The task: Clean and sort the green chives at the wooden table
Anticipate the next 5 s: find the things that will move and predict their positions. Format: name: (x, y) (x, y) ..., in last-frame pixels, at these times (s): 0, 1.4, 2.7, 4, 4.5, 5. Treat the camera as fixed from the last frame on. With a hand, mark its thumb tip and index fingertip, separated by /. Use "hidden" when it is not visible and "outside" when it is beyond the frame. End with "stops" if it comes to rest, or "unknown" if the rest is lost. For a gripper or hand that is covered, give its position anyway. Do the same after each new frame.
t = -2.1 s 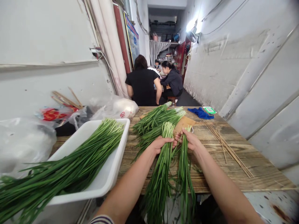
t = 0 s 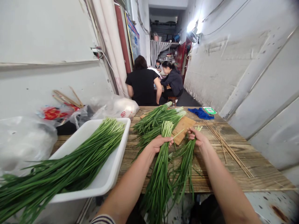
right hand: (187, 127)/(190, 130) (174, 135)/(178, 138) (182, 129)/(186, 132) unknown

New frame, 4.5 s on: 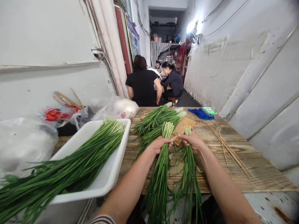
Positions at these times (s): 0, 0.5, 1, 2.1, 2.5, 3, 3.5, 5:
thinner bunch of green chives: (190, 166) (185, 164) (188, 166) (188, 166) (186, 161) (187, 163) (182, 167) (185, 166)
right hand: (178, 135)/(180, 136) (181, 129)/(185, 132) (178, 132)/(182, 134) (178, 134)/(182, 136) (187, 126)/(191, 129) (181, 129)/(185, 132) (178, 130)/(179, 133) (179, 131)/(183, 132)

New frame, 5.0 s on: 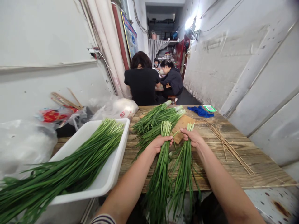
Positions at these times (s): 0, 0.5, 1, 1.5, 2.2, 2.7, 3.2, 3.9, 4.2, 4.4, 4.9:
thinner bunch of green chives: (185, 164) (187, 163) (189, 162) (189, 162) (183, 160) (187, 162) (187, 161) (186, 162) (182, 159) (179, 157) (186, 166)

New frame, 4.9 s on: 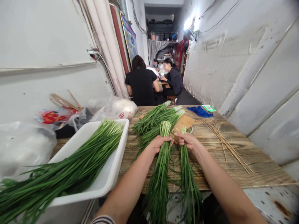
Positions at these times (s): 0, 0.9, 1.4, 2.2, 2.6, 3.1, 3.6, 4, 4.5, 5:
thinner bunch of green chives: (185, 166) (186, 162) (188, 161) (184, 165) (184, 165) (184, 164) (181, 160) (184, 163) stops
left hand: (173, 139)/(173, 138) (174, 139)/(173, 140) (171, 139)/(172, 138) (176, 141)/(178, 143) (175, 139)/(175, 140) (174, 139)/(172, 139) (174, 140)/(172, 140) (175, 140)/(174, 140) (178, 142)/(175, 143) (174, 136)/(173, 139)
right hand: (173, 134)/(178, 136) (185, 125)/(185, 126) (186, 124)/(188, 128) (174, 133)/(179, 138) (175, 133)/(180, 135) (174, 133)/(179, 135) (185, 124)/(188, 128) (179, 126)/(182, 131) (174, 131)/(180, 134) (178, 129)/(183, 133)

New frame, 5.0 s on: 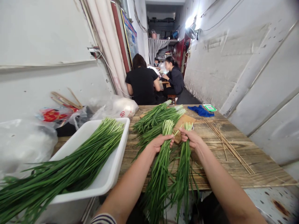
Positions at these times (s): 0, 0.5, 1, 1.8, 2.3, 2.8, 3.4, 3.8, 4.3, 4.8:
right hand: (179, 129)/(184, 132) (175, 133)/(181, 135) (176, 131)/(181, 136) (179, 129)/(181, 125) (177, 130)/(181, 135) (184, 126)/(189, 129) (178, 132)/(179, 131) (180, 129)/(183, 131) (179, 130)/(184, 132) (174, 133)/(180, 137)

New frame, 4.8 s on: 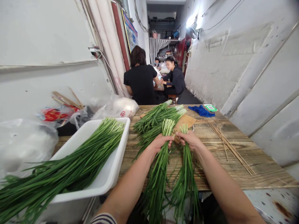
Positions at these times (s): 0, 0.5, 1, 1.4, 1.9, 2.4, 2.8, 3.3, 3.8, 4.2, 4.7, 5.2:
right hand: (174, 133)/(180, 137) (176, 132)/(180, 137) (178, 134)/(182, 136) (185, 128)/(187, 128) (182, 130)/(184, 129) (180, 128)/(186, 131) (182, 128)/(184, 131) (177, 135)/(179, 136) (177, 131)/(181, 133) (184, 125)/(189, 128) (182, 126)/(184, 129) (178, 127)/(180, 131)

